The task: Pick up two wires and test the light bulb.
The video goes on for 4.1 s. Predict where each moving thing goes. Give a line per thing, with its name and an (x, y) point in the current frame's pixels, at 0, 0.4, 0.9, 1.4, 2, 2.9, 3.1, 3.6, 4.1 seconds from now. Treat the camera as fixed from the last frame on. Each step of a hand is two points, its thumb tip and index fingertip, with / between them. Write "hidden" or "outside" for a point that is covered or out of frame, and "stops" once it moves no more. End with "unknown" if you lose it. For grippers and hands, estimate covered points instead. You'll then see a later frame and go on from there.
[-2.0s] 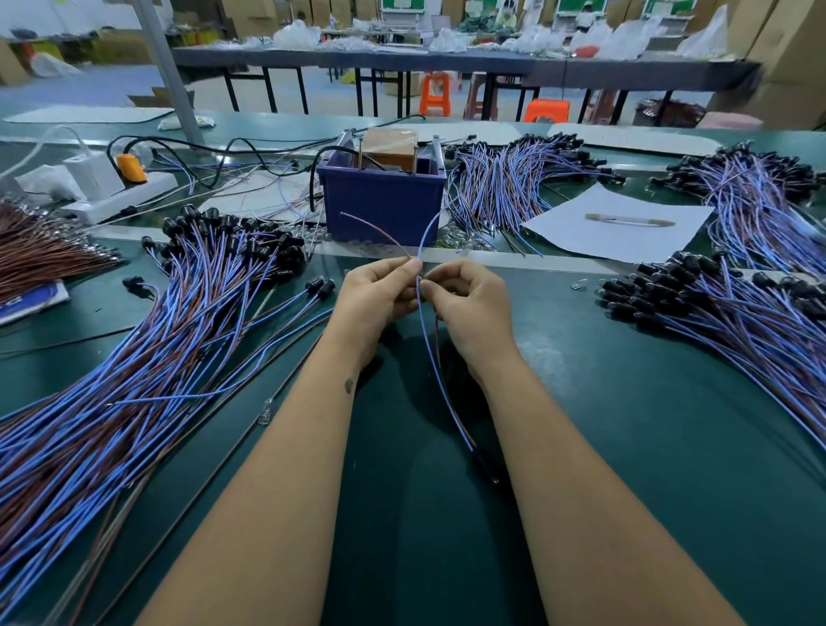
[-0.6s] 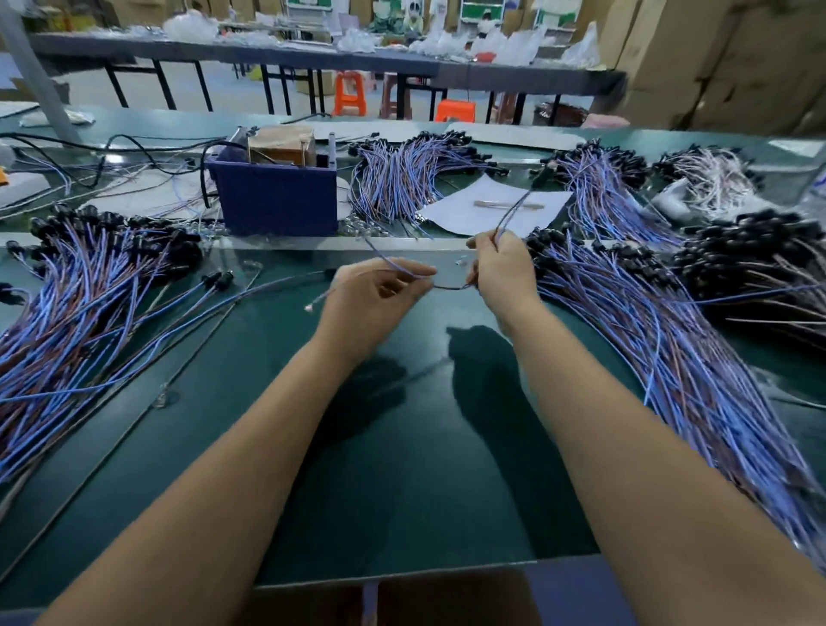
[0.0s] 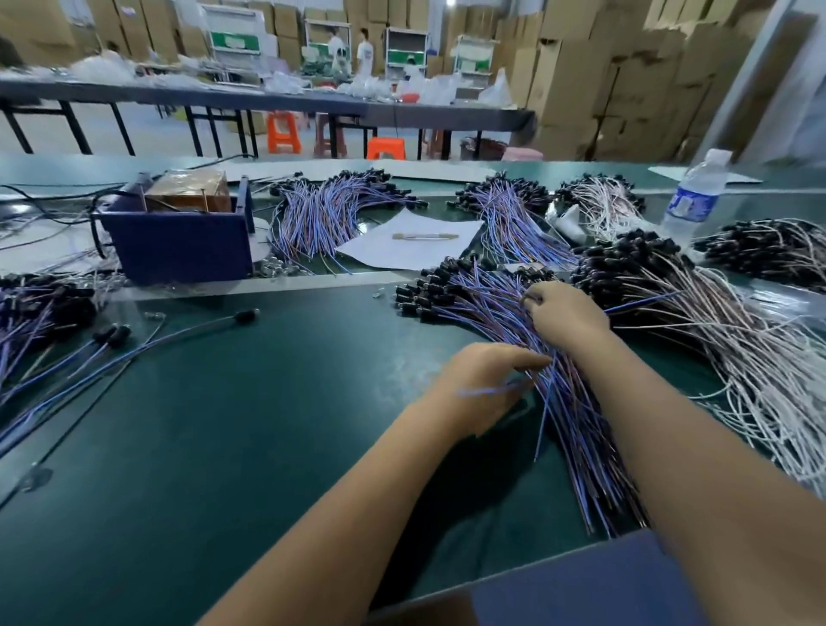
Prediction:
small bulb in black socket with blue and brown wires: (116, 363) (116, 363) (80, 371) (138, 283) (210, 333) (188, 344) (198, 339) (205, 363) (183, 363)
left hand: (527, 379)/(547, 358) (438, 363)/(462, 356) (173, 344)/(175, 317) (211, 289)/(224, 284) (228, 345)/(247, 355) (190, 327)/(181, 283) (201, 316)/(191, 296) (203, 334)/(187, 333) (176, 345)/(167, 356)
right hand: (529, 294)/(524, 298) (469, 278)/(476, 265) (241, 312)/(232, 300) (297, 276)/(271, 286) (234, 311)/(232, 304) (296, 294)/(272, 287) (293, 283)/(273, 289) (271, 287)/(257, 286) (267, 291)/(251, 289)

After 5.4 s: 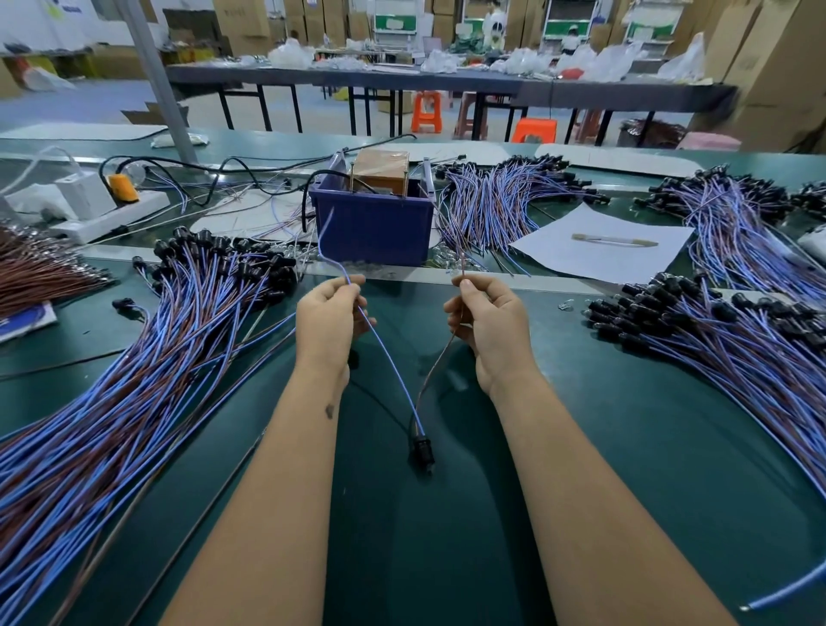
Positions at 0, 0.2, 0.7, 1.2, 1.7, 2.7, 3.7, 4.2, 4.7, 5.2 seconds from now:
small bulb in black socket with blue and brown wires: (374, 330) (378, 327) (376, 329) (366, 331) (364, 327) (429, 339) (423, 275) (528, 337) (816, 421) hidden
left hand: (351, 291)/(366, 282) (352, 270)/(367, 265) (354, 275)/(360, 263) (342, 273)/(348, 264) (340, 275)/(346, 264) (422, 284)/(437, 295) (362, 269)/(368, 269) (499, 330)/(498, 327) (801, 486)/outside (528, 386)/(556, 391)
right hand: (463, 285)/(452, 281) (459, 285)/(448, 281) (453, 285)/(443, 282) (448, 287)/(438, 284) (451, 288)/(441, 285) (430, 288)/(439, 285) (472, 269)/(449, 267) (583, 259)/(562, 281) (765, 316)/(768, 331) (534, 303)/(520, 297)

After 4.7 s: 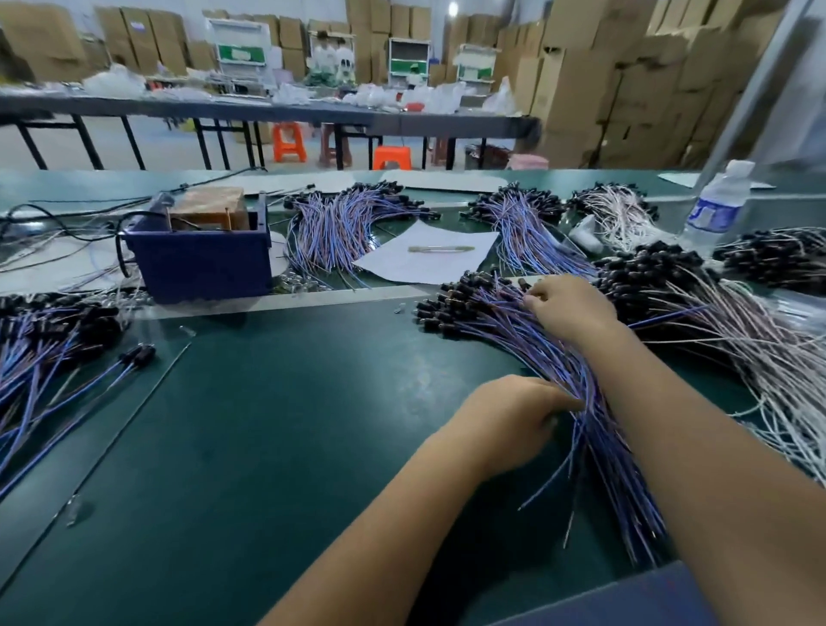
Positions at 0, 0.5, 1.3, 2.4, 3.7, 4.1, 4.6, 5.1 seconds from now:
small bulb in black socket with blue and brown wires: (71, 419) (71, 419) (62, 432) (230, 306) (266, 389) (223, 377) (188, 382) (187, 386)
left hand: (546, 409)/(581, 394) (352, 383)/(382, 382) (136, 367)/(128, 350) (277, 333)/(298, 368) (266, 351)/(277, 357) (215, 336)/(219, 306) (173, 327)/(177, 304) (167, 325)/(170, 305)
right hand: (524, 293)/(532, 303) (361, 312)/(352, 309) (249, 352)/(237, 354) (301, 301)/(289, 306) (255, 334)/(250, 338) (275, 313)/(272, 314) (281, 312)/(273, 306) (275, 317)/(266, 305)

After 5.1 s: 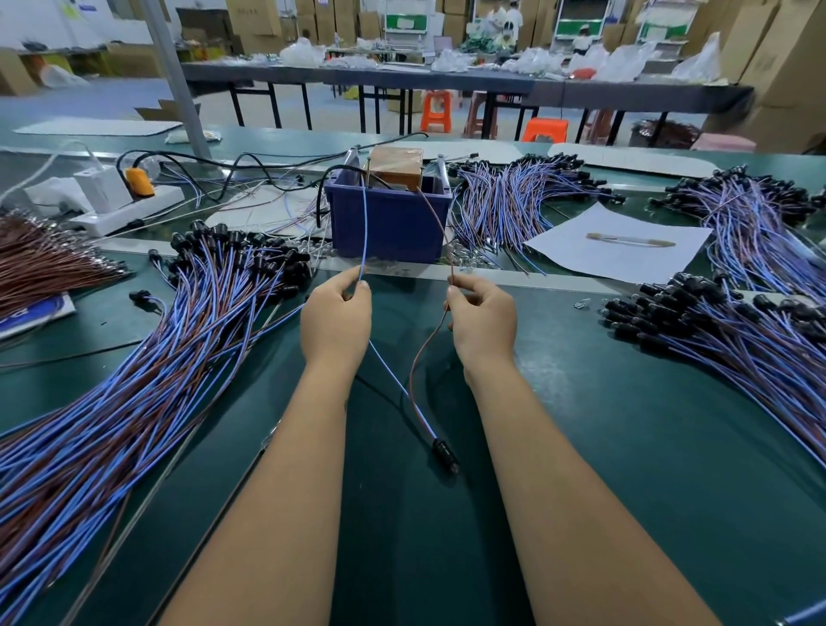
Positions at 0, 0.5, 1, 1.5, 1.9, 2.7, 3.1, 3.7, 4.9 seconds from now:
small bulb in black socket with blue and brown wires: (373, 345) (372, 343) (368, 340) (367, 339) (372, 343) (414, 332) (418, 284) (643, 357) hidden
left hand: (357, 280)/(360, 260) (358, 281)/(362, 264) (353, 278)/(356, 261) (350, 278)/(353, 259) (355, 277)/(359, 262) (391, 277)/(395, 282) (387, 288)/(373, 286) (631, 375)/(637, 367) (348, 309)/(356, 292)
right hand: (452, 290)/(445, 276) (452, 287)/(446, 275) (452, 285)/(445, 272) (451, 285)/(445, 272) (451, 285)/(445, 272) (393, 337)/(395, 278) (478, 266)/(459, 263) (652, 274)/(637, 304) (400, 311)/(402, 295)

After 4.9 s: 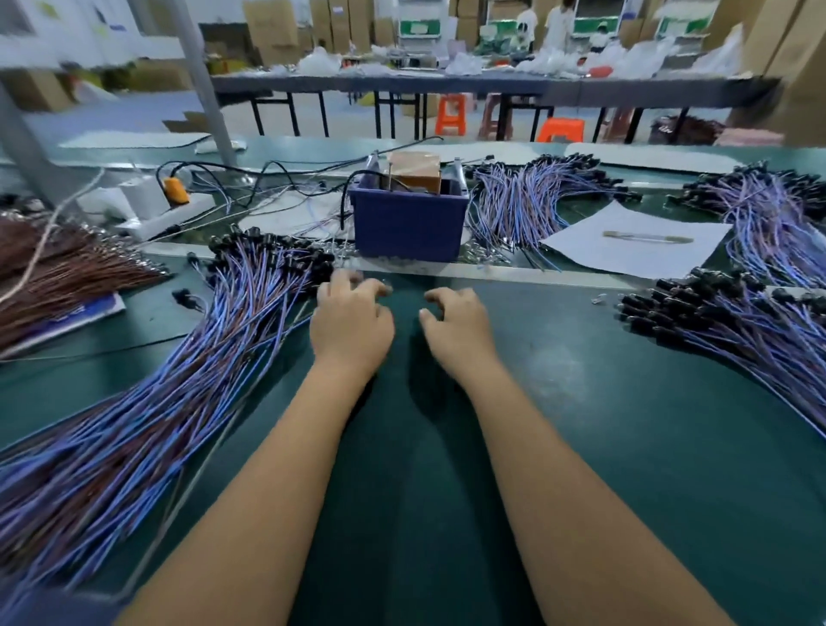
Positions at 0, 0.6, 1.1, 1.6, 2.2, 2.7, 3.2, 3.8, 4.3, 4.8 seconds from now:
small bulb in black socket with blue and brown wires: (287, 330) (335, 284) (497, 311) (453, 322) (445, 324) (407, 337) (404, 342) (400, 341) (400, 341) (442, 335)
left hand: (373, 305)/(379, 289) (407, 274)/(433, 265) (475, 304)/(471, 345) (434, 282)/(446, 289) (439, 291)/(450, 294) (395, 283)/(403, 277) (394, 284)/(400, 273) (394, 284)/(403, 294) (393, 282)/(407, 277) (427, 283)/(438, 278)
right hand: (422, 306)/(423, 292) (447, 291)/(429, 291) (500, 272)/(491, 273) (440, 307)/(438, 308) (440, 306)/(435, 305) (470, 290)/(463, 293) (459, 294)/(450, 296) (457, 296)/(447, 297) (459, 295)/(448, 296) (441, 296)/(433, 290)

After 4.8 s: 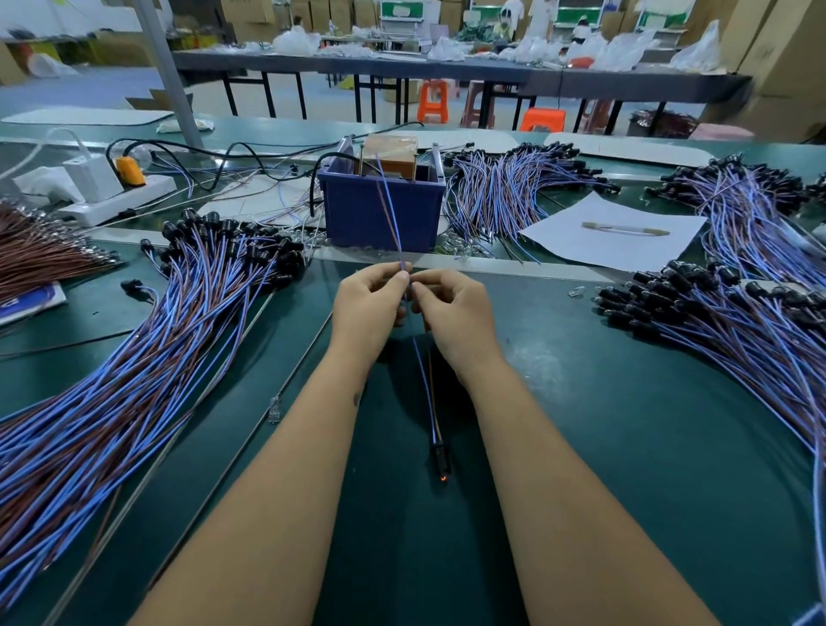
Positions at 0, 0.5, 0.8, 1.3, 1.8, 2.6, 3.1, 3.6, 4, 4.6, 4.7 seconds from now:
small bulb in black socket with blue and brown wires: (414, 329) (405, 312) (398, 269) (473, 292) (722, 390) hidden hidden hidden hidden hidden hidden
small bulb in black socket with blue and brown wires: hidden hidden hidden hidden hidden hidden hidden hidden (226, 337) (252, 317) (249, 317)
left hand: (399, 274)/(411, 268) (381, 264)/(386, 274) (376, 265)/(377, 275) (457, 302)/(469, 303) (724, 397)/(765, 390) (476, 333)/(469, 344) (355, 278)/(361, 273) (256, 305)/(253, 273) (256, 296)/(255, 281) (300, 274)/(300, 264) (309, 266)/(300, 270)
right hand: (414, 287)/(406, 282) (391, 324)/(384, 269) (426, 268)/(412, 265) (503, 265)/(474, 284) (698, 282)/(709, 314) (492, 292)/(484, 293) (411, 291)/(396, 295) (405, 296)/(390, 303) (404, 297)/(388, 305) (399, 292)/(383, 299) (399, 293)/(382, 301)

